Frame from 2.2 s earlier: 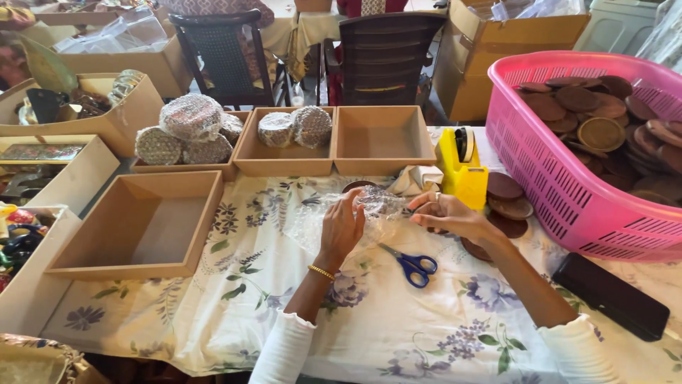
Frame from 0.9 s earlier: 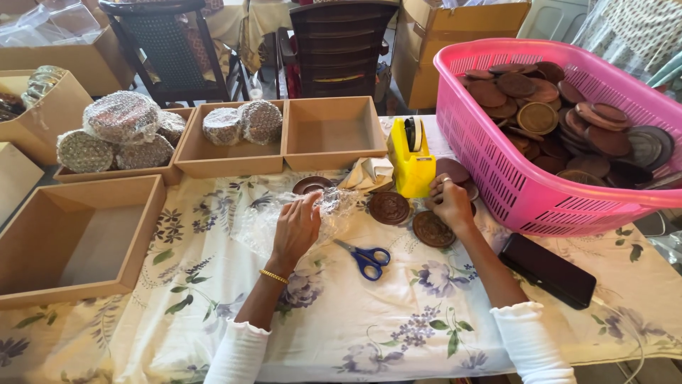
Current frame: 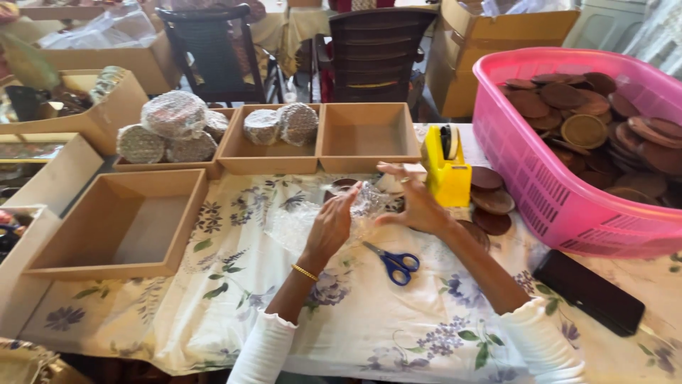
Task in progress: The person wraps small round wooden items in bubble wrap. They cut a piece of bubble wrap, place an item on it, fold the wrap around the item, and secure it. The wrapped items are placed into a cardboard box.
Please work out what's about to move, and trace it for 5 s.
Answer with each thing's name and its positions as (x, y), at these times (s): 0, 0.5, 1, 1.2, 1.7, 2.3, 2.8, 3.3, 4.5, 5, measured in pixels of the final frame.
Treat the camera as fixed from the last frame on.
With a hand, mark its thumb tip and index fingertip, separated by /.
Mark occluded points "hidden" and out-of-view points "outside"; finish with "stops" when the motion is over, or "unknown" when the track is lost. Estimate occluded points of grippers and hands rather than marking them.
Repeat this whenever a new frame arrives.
clear bubble wrap sheet: (325, 217) (358, 184) (371, 174) (363, 177) (359, 181) (353, 177) (355, 181) (372, 174) (327, 216) (340, 202)
left hand: (349, 207)/(352, 189) (323, 183)/(306, 167) (324, 185)/(315, 180) (312, 175)/(306, 166) (300, 186)/(308, 181) (267, 185)/(272, 184) (279, 193)/(284, 189) (312, 198)/(313, 191) (284, 199)/(287, 184) (311, 200)/(277, 169)
right hand: (374, 212)/(384, 170) (383, 173)/(393, 181) (417, 155)/(416, 145) (405, 171)/(409, 163) (407, 182)/(416, 175) (429, 169)/(427, 177) (433, 180)/(430, 181) (419, 187)/(427, 159) (377, 248)/(393, 235) (420, 208)/(420, 207)

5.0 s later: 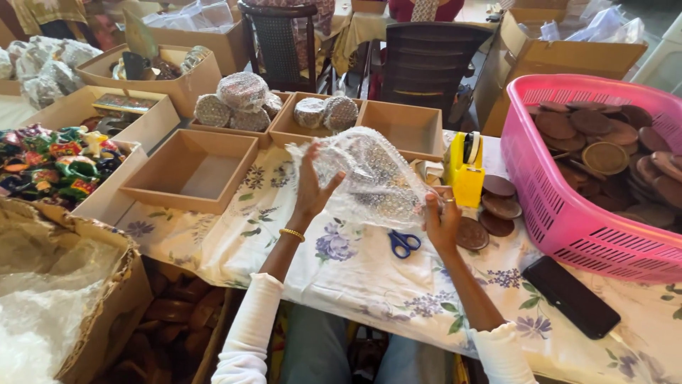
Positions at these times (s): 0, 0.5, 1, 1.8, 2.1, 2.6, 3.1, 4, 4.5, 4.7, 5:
clear bubble wrap sheet: (364, 179) (360, 186) (368, 190) (390, 214) (388, 213) (389, 198) (382, 197) (397, 197) (397, 205) (387, 198) (372, 201)
left hand: (342, 173)/(320, 145) (352, 199)/(318, 174) (339, 200)/(339, 182) (375, 234)/(374, 236) (374, 231)/(374, 232) (349, 204)/(351, 186) (370, 215)/(372, 207) (367, 215)/(361, 210) (387, 244)/(378, 237) (376, 226)/(369, 221) (331, 199)/(331, 198)
right hand: (428, 194)/(429, 195) (416, 215)/(423, 216) (398, 214)/(407, 216) (415, 205)/(399, 202) (389, 219)/(397, 200) (430, 191)/(435, 190) (411, 207)/(409, 197) (438, 189)/(441, 202) (447, 185)/(441, 203) (453, 183)/(443, 200) (420, 206)/(417, 209)

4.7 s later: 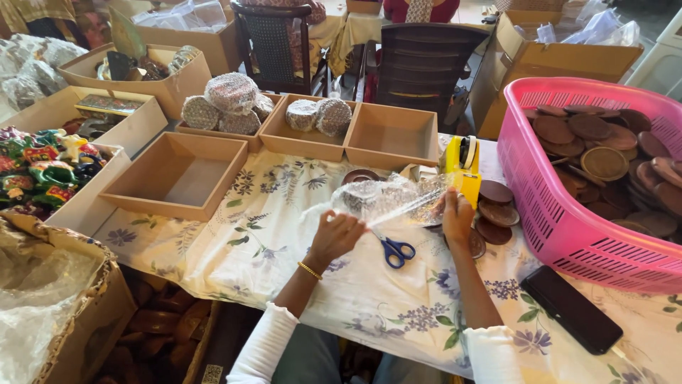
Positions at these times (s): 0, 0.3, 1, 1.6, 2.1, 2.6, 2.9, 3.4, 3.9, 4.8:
clear bubble wrap sheet: (382, 203) (367, 206) (371, 197) (368, 187) (365, 182) (370, 184) (377, 184) (392, 196) (365, 199) (334, 192)
left hand: (370, 232)/(363, 227) (325, 204)/(324, 203) (319, 202)/(315, 198) (316, 196)/(308, 194) (315, 195)/(306, 193) (310, 202)/(315, 193) (320, 209)/(327, 208) (346, 222)/(346, 217) (367, 232)/(354, 206) (365, 238)/(376, 228)
right hand: (450, 187)/(440, 204) (415, 211)/(413, 214) (420, 200)/(419, 201) (413, 213)/(417, 206) (425, 200)/(415, 201) (428, 199)/(431, 193) (443, 196)/(429, 196) (438, 198)/(448, 213) (400, 220)/(395, 208) (389, 222)/(391, 220)

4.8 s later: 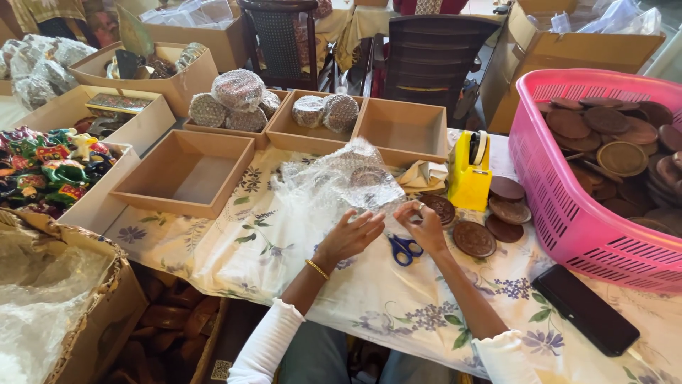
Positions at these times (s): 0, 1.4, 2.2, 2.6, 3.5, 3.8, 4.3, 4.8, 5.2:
clear bubble wrap sheet: (339, 187) (309, 161) (291, 169) (297, 170) (312, 167) (313, 168) (322, 173) (316, 170) (314, 164)
blue-handled scissors: (401, 246) (397, 256) (399, 242) (397, 241) (391, 224) stops
left hand: (370, 233)/(381, 223) (363, 183)/(364, 175) (351, 178)/(354, 172) (349, 180)/(351, 174) (364, 186)/(367, 180) (367, 186)/(371, 180) (379, 199)/(385, 193) (381, 198)/(388, 191) (378, 196)/(383, 192)
right hand: (394, 218)/(397, 215) (398, 267)/(405, 247) (411, 249)/(410, 235) (421, 242)/(405, 226) (381, 230)/(396, 211) (374, 236)/(395, 206) (375, 236)/(395, 209) (378, 234)/(396, 214) (382, 233)/(395, 214)

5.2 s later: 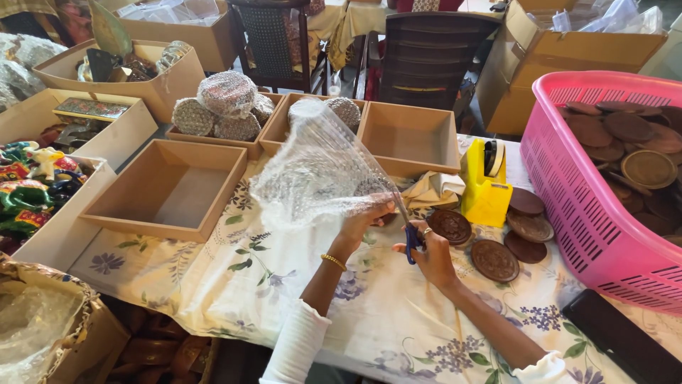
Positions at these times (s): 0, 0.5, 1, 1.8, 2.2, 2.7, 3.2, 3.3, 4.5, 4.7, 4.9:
clear bubble wrap sheet: (318, 171) (311, 175) (316, 168) (342, 170) (346, 170) (347, 169) (339, 166) (340, 161) (331, 173) (328, 191) (348, 189)
left hand: (389, 205)/(393, 200) (368, 193)/(376, 186) (377, 192)/(377, 183) (398, 212)/(397, 196) (401, 216)/(401, 200) (395, 215)/(400, 199) (386, 205)/(390, 189) (367, 192)/(369, 184) (383, 198)/(385, 195) (391, 203)/(392, 203) (399, 208)/(396, 211)

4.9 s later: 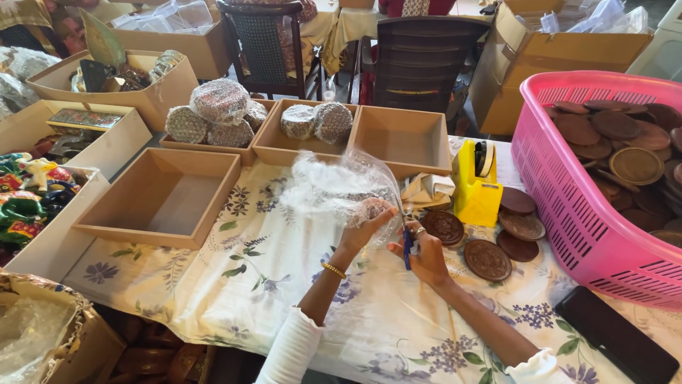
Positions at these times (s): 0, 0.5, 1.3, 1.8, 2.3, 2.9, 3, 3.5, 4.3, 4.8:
clear bubble wrap sheet: (341, 192) (351, 187) (345, 181) (330, 179) (348, 183) (350, 191) (352, 189) (349, 185) (345, 193) (336, 195)
blue-handled scissors: (406, 236) (408, 235) (410, 232) (404, 235) (406, 234) (412, 230) (412, 230) (412, 234) (400, 238) (394, 244)
left hand: (392, 210)/(390, 213) (395, 215)/(396, 214) (391, 215)/(394, 212) (382, 210)/(386, 203) (399, 222)/(393, 218) (408, 227)/(408, 225) (407, 228)/(411, 229) (397, 218)/(395, 222) (298, 169)/(286, 151) (318, 161)/(309, 132)
right hand: (388, 245)/(402, 231) (390, 241)/(404, 229) (398, 238)/(407, 232) (386, 247)/(403, 237) (388, 244)/(405, 232) (394, 240)/(409, 227) (395, 239)/(410, 225) (411, 234)/(408, 232) (385, 246)/(398, 234) (378, 253)/(393, 237)

